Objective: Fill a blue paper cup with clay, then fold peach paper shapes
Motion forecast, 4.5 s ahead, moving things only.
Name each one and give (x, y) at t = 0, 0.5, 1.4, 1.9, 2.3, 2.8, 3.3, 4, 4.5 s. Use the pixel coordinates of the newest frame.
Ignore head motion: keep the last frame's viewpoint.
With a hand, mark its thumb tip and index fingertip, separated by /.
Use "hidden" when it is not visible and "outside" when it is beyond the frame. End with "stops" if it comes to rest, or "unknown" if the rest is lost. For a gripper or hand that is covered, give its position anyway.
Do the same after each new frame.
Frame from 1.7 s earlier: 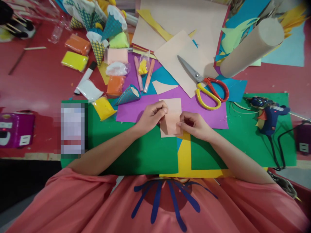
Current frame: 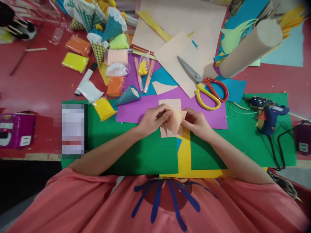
small folded peach paper: (176, 120) (179, 116) (175, 108) (178, 107) (178, 108) (176, 113) (174, 115) stops
left hand: (173, 113)/(171, 114) (175, 116)/(170, 117) (169, 107)/(168, 97) (174, 118)/(172, 107) (175, 120)/(172, 114) (174, 115)/(165, 118) (175, 118)/(174, 107) (175, 114)/(173, 110) (175, 113)/(171, 109)
right hand: (175, 122)/(181, 121) (178, 115)/(180, 118) (184, 113)/(179, 112) (183, 116)/(185, 113) (181, 117)/(184, 116) (183, 112)/(187, 116) (181, 115)/(186, 119) (180, 114)/(184, 113) (180, 112)/(183, 116)

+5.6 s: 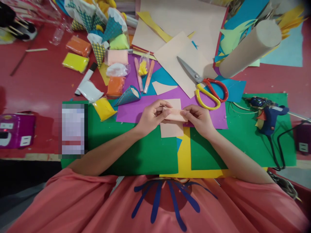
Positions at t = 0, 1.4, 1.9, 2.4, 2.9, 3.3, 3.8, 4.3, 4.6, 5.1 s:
small folded peach paper: (175, 115) (176, 117) (174, 120) (175, 125) (175, 118) stops
left hand: (173, 110)/(169, 108) (175, 113)/(177, 111) (177, 119)/(176, 110) (174, 114)/(173, 109) (177, 119)/(173, 99) (176, 118)/(171, 98) (173, 114)/(170, 99) (173, 113)/(170, 100) (173, 113)/(169, 99) (172, 113)/(167, 99)
right hand: (180, 111)/(182, 115) (179, 113)/(181, 117) (177, 119)/(178, 121) (179, 124)/(181, 126) (178, 118)/(182, 121) (179, 115)/(184, 118) (179, 114)/(185, 117) (179, 114)/(184, 118) stops

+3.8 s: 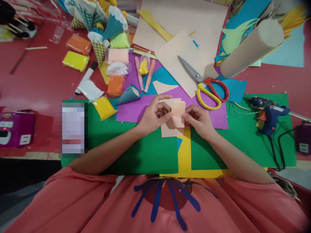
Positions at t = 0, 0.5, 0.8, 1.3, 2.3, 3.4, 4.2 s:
left hand: (174, 114)/(170, 98) (173, 113)/(171, 99) (174, 113)/(170, 99) (172, 113)/(167, 98) (174, 111)/(169, 108) (179, 114)/(169, 123) (176, 114)/(165, 121)

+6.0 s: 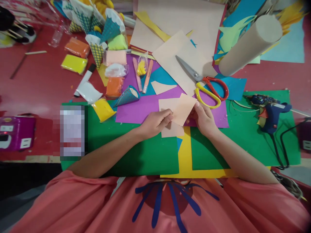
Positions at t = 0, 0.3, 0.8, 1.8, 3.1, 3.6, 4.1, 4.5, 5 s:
small folded peach paper: (183, 109) (185, 112) (185, 117) (180, 112) (187, 113) (183, 119) (179, 121) (181, 117) (181, 118)
left hand: (175, 115)/(166, 122) (176, 117)/(166, 124) (176, 122)/(174, 126) (177, 118)/(175, 111) (174, 120)/(178, 118) (174, 118)/(177, 119) (172, 119)/(177, 115) (174, 118)/(179, 111) (177, 121)/(179, 112)
right hand: (195, 100)/(187, 113) (199, 98)/(186, 111) (176, 121)/(178, 120) (178, 115)/(177, 117) (185, 109)/(186, 113) (181, 118)/(179, 118) (181, 121)/(180, 118) (179, 118)/(179, 117) (176, 119)/(178, 119)

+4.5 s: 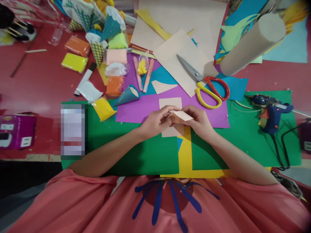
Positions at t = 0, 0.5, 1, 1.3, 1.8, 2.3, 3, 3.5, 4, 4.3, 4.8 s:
small folded peach paper: (181, 117) (182, 118) (179, 119) (178, 116) (179, 120) (182, 124) (176, 124) (178, 127) (177, 124) (176, 122) (175, 120)
left hand: (174, 118)/(179, 111) (177, 120)/(180, 112) (173, 118)/(178, 111) (175, 116)/(176, 111) (174, 120)/(179, 113) (171, 121)/(179, 115) (171, 118)/(177, 116) (170, 119)/(177, 120) (168, 118)/(176, 118) (170, 120)/(178, 116) (175, 117)/(173, 119)
right hand: (179, 118)/(180, 116) (177, 119)/(178, 119) (178, 122)/(177, 123) (178, 122)/(176, 122) (181, 121)/(177, 121) (184, 119)/(178, 122) (182, 114)/(175, 116) (175, 120)/(175, 123) (176, 117)/(176, 120) stops

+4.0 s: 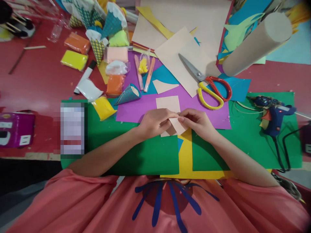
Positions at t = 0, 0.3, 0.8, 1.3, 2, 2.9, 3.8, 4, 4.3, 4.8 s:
small folded peach paper: (178, 125) (177, 123) (176, 121) (176, 118) (178, 115) (179, 116) (179, 116) (178, 115) (178, 115) (180, 114)
left hand: (169, 118)/(177, 118) (171, 120)/(179, 116) (177, 117)/(174, 119) (176, 119)/(175, 117) (174, 114)/(174, 114) (176, 116)/(175, 115) (176, 116)/(173, 118) stops
right hand: (177, 118)/(177, 121) (178, 117)/(179, 120) (177, 118)/(178, 120) (181, 117)/(180, 115) (186, 113)/(185, 114) (182, 117)/(181, 114) (180, 115)/(179, 116) (183, 112)/(181, 115) (182, 112)/(181, 114) (184, 111)/(183, 109)

